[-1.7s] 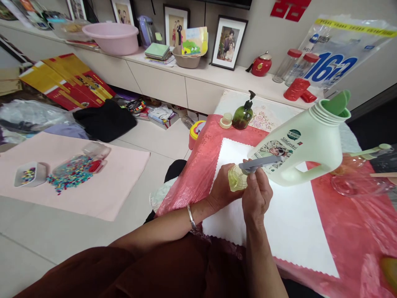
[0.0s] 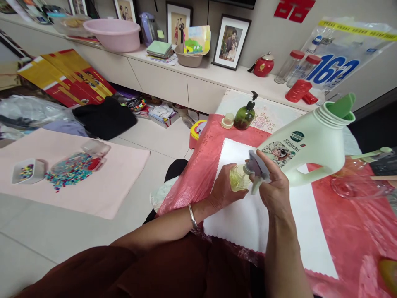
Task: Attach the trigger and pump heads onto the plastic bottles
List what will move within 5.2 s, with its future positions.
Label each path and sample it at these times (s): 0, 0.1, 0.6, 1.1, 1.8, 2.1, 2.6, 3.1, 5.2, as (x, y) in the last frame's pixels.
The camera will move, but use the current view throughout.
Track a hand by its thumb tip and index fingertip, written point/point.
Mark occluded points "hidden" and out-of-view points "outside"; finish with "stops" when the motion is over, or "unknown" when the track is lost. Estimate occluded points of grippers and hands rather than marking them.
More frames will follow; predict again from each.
yellow translucent plastic bottle: (239, 177) (239, 177) (239, 180) (239, 180) (235, 181) (261, 190) (363, 216) (363, 211) (364, 213)
gray trigger spray head with green lever: (258, 166) (256, 167) (254, 166) (254, 165) (248, 169) (296, 185) outside outside outside
left hand: (249, 191)/(239, 168) (250, 191)/(240, 171) (252, 191)/(244, 170) (254, 191)/(249, 173) (253, 187)/(251, 176) (249, 199)/(241, 169) (244, 187)/(243, 175) (244, 186)/(243, 176) (326, 120)/(320, 115)
right hand: (249, 174)/(258, 152) (246, 175)/(259, 151) (247, 174)/(270, 147) (247, 175)/(270, 149) (246, 174)/(252, 172) (293, 186)/(295, 186) outside outside unknown

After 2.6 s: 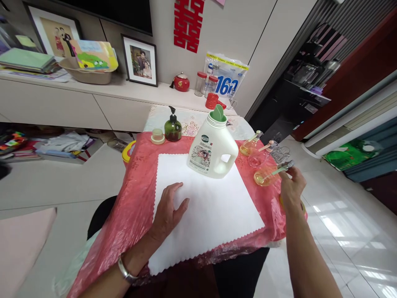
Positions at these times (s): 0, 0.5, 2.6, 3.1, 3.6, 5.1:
pale yellow ribbed plastic bottle: hidden hidden (224, 132) (208, 131) (188, 131) (178, 203)
gray trigger spray head with pale lever: hidden hidden (226, 123) (211, 115) (191, 105) (178, 187)
left hand: (185, 197)/(182, 185) (184, 196)/(182, 186) (224, 121)/(221, 118) unknown

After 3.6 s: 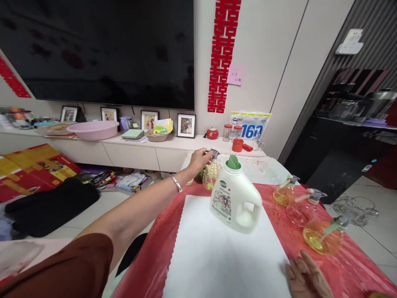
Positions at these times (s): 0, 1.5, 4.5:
pale yellow ribbed plastic bottle: (211, 175) (196, 255) (200, 251)
gray trigger spray head with pale lever: (213, 154) (195, 232) hidden
left hand: (214, 153)/(211, 157) (206, 276)/(207, 242) (205, 278)/(196, 232)

